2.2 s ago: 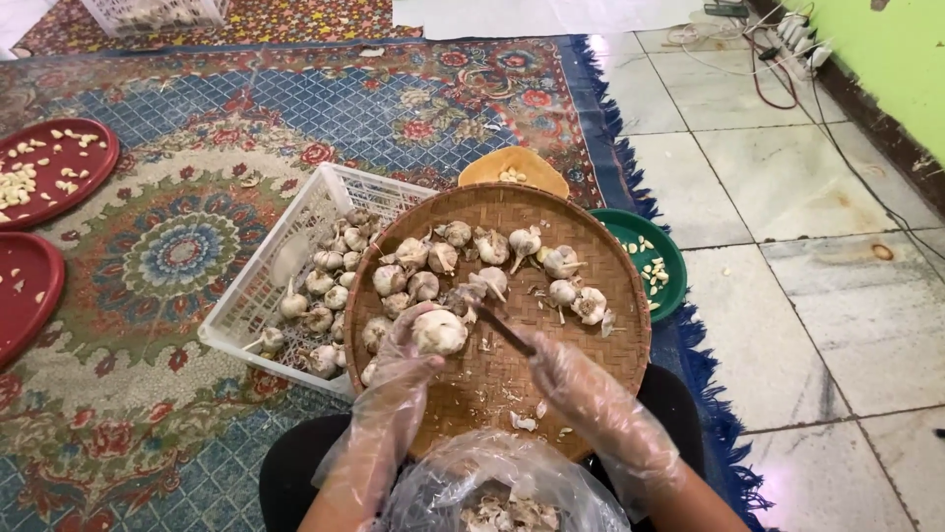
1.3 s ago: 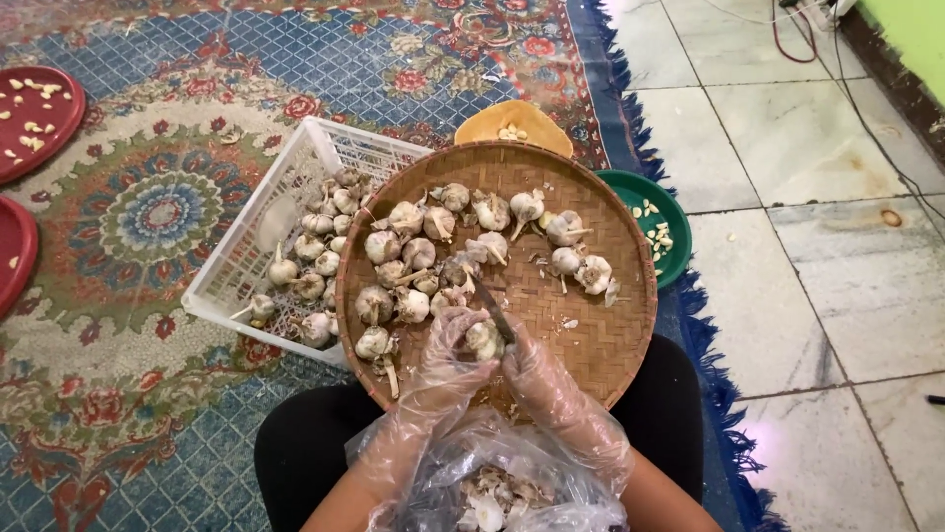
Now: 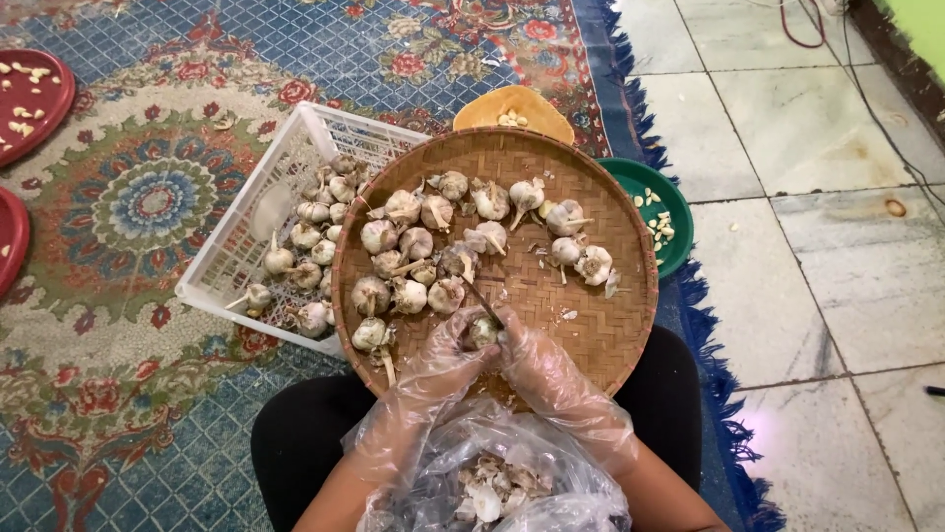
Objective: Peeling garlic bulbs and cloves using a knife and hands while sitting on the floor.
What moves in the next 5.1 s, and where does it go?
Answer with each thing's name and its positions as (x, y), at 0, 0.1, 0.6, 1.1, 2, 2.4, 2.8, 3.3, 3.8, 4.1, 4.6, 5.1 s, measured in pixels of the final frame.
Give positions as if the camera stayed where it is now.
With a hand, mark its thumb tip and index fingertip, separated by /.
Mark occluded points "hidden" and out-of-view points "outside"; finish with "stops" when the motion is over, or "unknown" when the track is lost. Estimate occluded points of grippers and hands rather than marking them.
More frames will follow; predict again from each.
small kitchen knife: (486, 306) (495, 297) (513, 293) (503, 301) (518, 301) (509, 295) (513, 288) (522, 295) (520, 292) (516, 284) (490, 327) (492, 328)
garlic bulb: (480, 332) (488, 340) (488, 338) (474, 323) (475, 355) (486, 355) (490, 361) (483, 358) (489, 362) (486, 351) (477, 337) (481, 337)
left hand: (506, 359)/(499, 310) (509, 359)/(504, 311) (506, 360)/(503, 324) (492, 335)/(475, 295) (496, 358)/(483, 348) (510, 373)/(501, 331) (518, 378)/(509, 337) (515, 355)/(502, 337) (517, 369)/(505, 338) (506, 349)/(504, 323) (498, 359)/(482, 309) (503, 354)/(490, 318)
right hand: (491, 339)/(489, 317) (498, 342)/(492, 310) (520, 319)/(506, 326) (524, 333)/(514, 294) (544, 306)/(506, 319) (492, 344)/(498, 291) (504, 330)/(497, 283) (504, 323)/(527, 275) (498, 323)/(515, 277) (503, 297)/(508, 289) (505, 341)/(479, 296) (484, 336)/(479, 339)

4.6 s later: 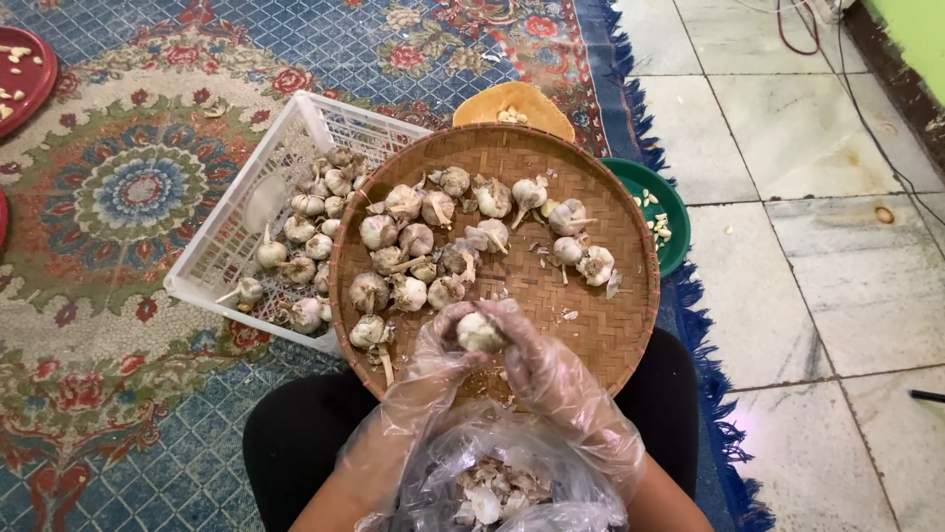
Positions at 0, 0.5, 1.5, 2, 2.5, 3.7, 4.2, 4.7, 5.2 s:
small kitchen knife: (493, 324) (495, 324) (529, 299) (512, 302) (498, 306) (500, 326) (506, 295) (584, 259) (501, 315)
garlic bulb: (478, 332) (482, 333) (494, 344) (463, 326) (478, 326) (484, 325) (493, 317) (489, 323) (487, 328)
left hand: (499, 355)/(483, 305) (504, 350)/(491, 314) (509, 363)/(506, 320) (447, 319)/(468, 296) (459, 315)/(478, 290) (496, 351)/(482, 305) (511, 331)/(491, 289) (493, 334)/(485, 291) (497, 344)/(486, 303)
right hand: (509, 338)/(483, 291) (487, 332)/(481, 335) (520, 326)/(505, 332) (527, 337)/(521, 338) (508, 336)/(493, 324) (504, 340)/(489, 336) (509, 307)/(492, 353) (576, 285)/(565, 282) (514, 347)/(508, 302)

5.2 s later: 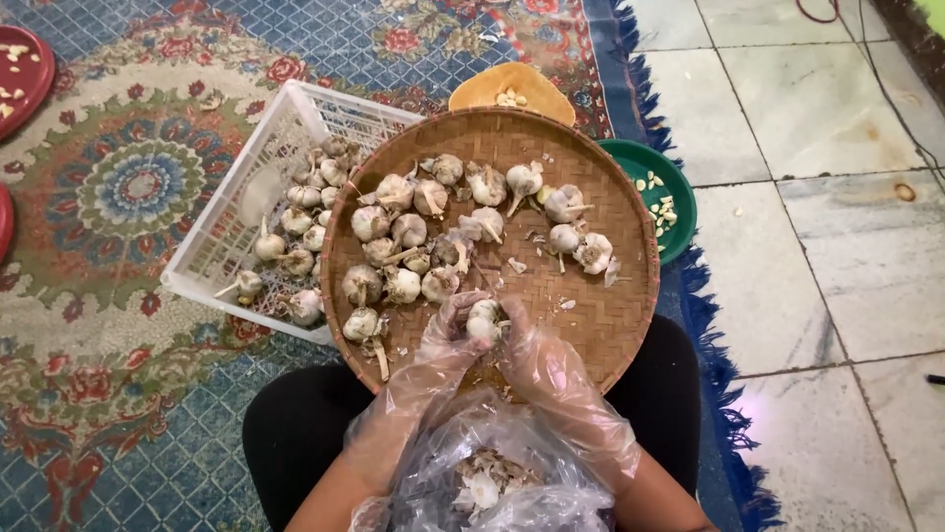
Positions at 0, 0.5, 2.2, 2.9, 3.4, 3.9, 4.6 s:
small kitchen knife: (499, 307) (530, 280) (521, 287) (509, 305) (483, 316) (529, 289) (491, 302)
garlic bulb: (486, 321) (488, 334) (487, 335) (470, 322) (468, 324) (467, 328) (474, 328)
left hand: (496, 337)/(485, 296) (484, 360)/(491, 309) (498, 349)/(486, 307) (482, 335)/(468, 299) (486, 340)/(472, 308) (479, 330)/(467, 297) (485, 335)/(475, 299)
right hand: (513, 340)/(507, 294) (533, 314)/(532, 312) (513, 315)/(491, 331) (516, 341)/(510, 352) (504, 335)/(483, 313) (533, 311)/(527, 311) (505, 337)/(500, 328)

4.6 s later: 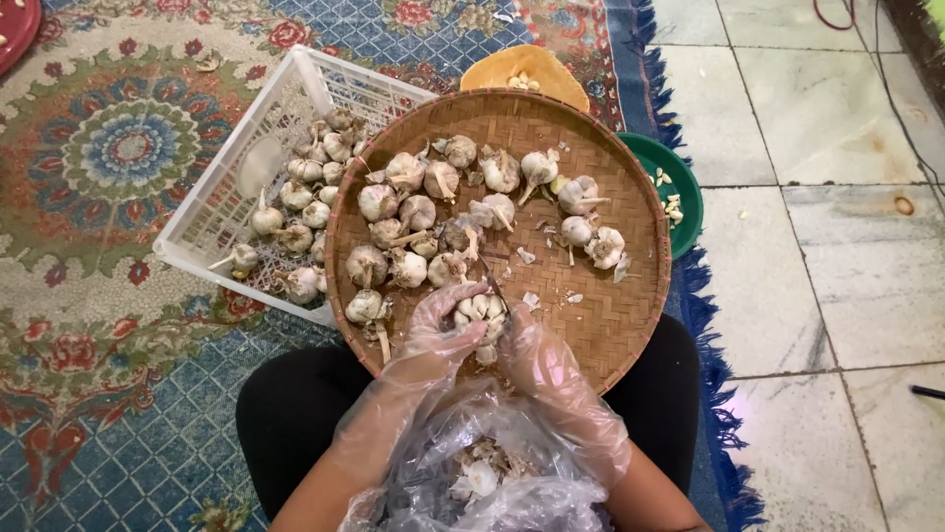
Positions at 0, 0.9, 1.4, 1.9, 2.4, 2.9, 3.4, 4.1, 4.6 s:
small kitchen knife: (496, 291) (520, 283) (516, 294) (519, 287) (516, 295) (495, 302) (548, 273) (518, 289) (501, 300)
left hand: (491, 324)/(482, 286) (491, 334)/(500, 308) (487, 343)/(484, 307) (483, 331)/(484, 298) (485, 309)/(466, 290) (499, 327)/(463, 308) (476, 319)/(471, 282) (493, 326)/(488, 298) (495, 320)/(487, 296)
right hand: (509, 327)/(503, 317) (518, 314)/(504, 280) (532, 329)/(513, 297) (534, 333)/(529, 299) (527, 327)/(516, 320) (506, 299)/(494, 335) (539, 322)/(545, 314) (523, 334)/(509, 342) (513, 329)/(497, 327)

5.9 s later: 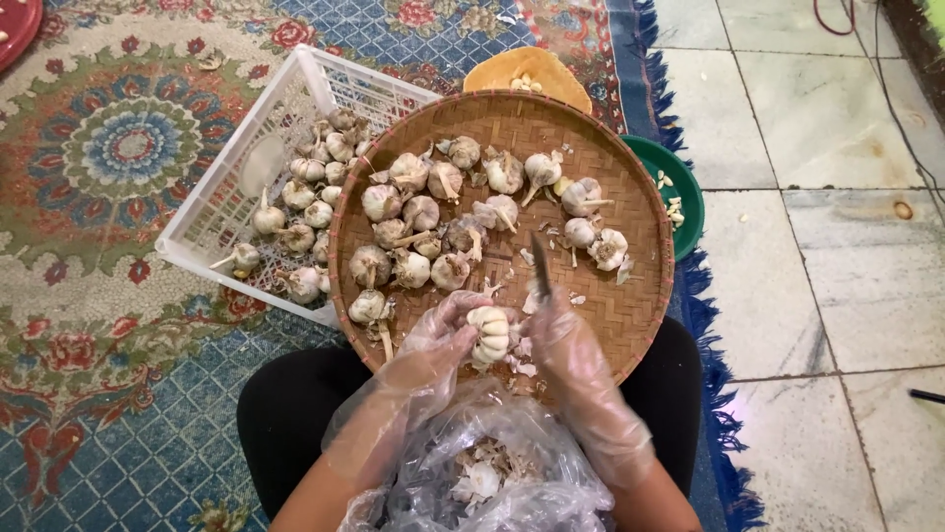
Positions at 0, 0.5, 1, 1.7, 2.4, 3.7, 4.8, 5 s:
small kitchen knife: (542, 275) (524, 294) (499, 310) (536, 286) (526, 288) (508, 313) (489, 316) (493, 311)
garlic bulb: (489, 332) (473, 303) (474, 313) (481, 313) (471, 307) (473, 323) (468, 337) (471, 336)
left hand: (483, 318)/(500, 306) (467, 315)/(466, 284) (495, 326)/(484, 292) (488, 331)/(482, 285) (479, 329)/(473, 293) (479, 346)/(489, 288) (472, 357)/(491, 318) (472, 353)/(486, 309)
right hand: (532, 308)/(514, 332) (540, 332)/(532, 327) (505, 352)/(503, 299) (543, 328)/(532, 294) (538, 335)/(519, 320) (529, 337)/(515, 317) (494, 351)/(479, 357) (512, 336)/(511, 369)

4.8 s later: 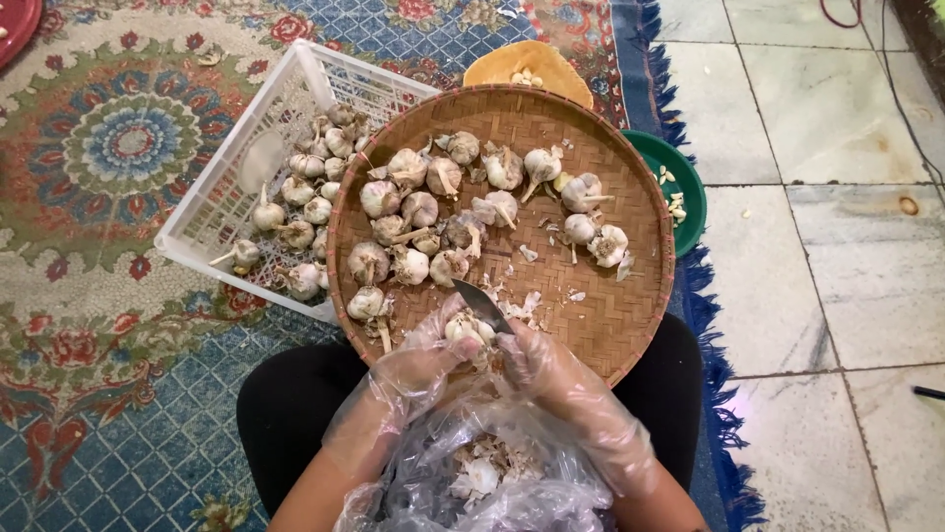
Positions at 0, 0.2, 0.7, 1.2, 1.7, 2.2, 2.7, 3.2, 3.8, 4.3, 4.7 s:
small kitchen knife: (489, 312) (493, 307) (493, 301) (506, 301) (527, 292) (540, 299) (529, 300) (550, 281) (574, 277) (566, 308) (565, 306)
garlic bulb: (468, 332) (471, 332) (471, 329) (482, 325) (497, 320) (499, 341) (502, 329) (481, 330) (460, 294) (470, 298) (479, 313)
left hand: (472, 353)/(492, 314) (473, 348)/(486, 305) (477, 332)/(484, 296) (486, 336)/(491, 296) (500, 344)/(501, 292) (494, 340)/(495, 310) (506, 337)/(515, 320) (470, 311)/(488, 311) (452, 288)/(458, 272) (473, 300)/(474, 279) (497, 337)/(487, 286)
right hand: (494, 346)/(480, 353) (512, 332)/(511, 365) (505, 350)/(486, 350) (523, 326)/(509, 352) (504, 339)/(499, 316) (517, 324)/(517, 340) (511, 336)/(501, 335) (526, 306)/(517, 318) (562, 307)/(570, 320) (564, 320)/(555, 318) (556, 322)/(552, 301)

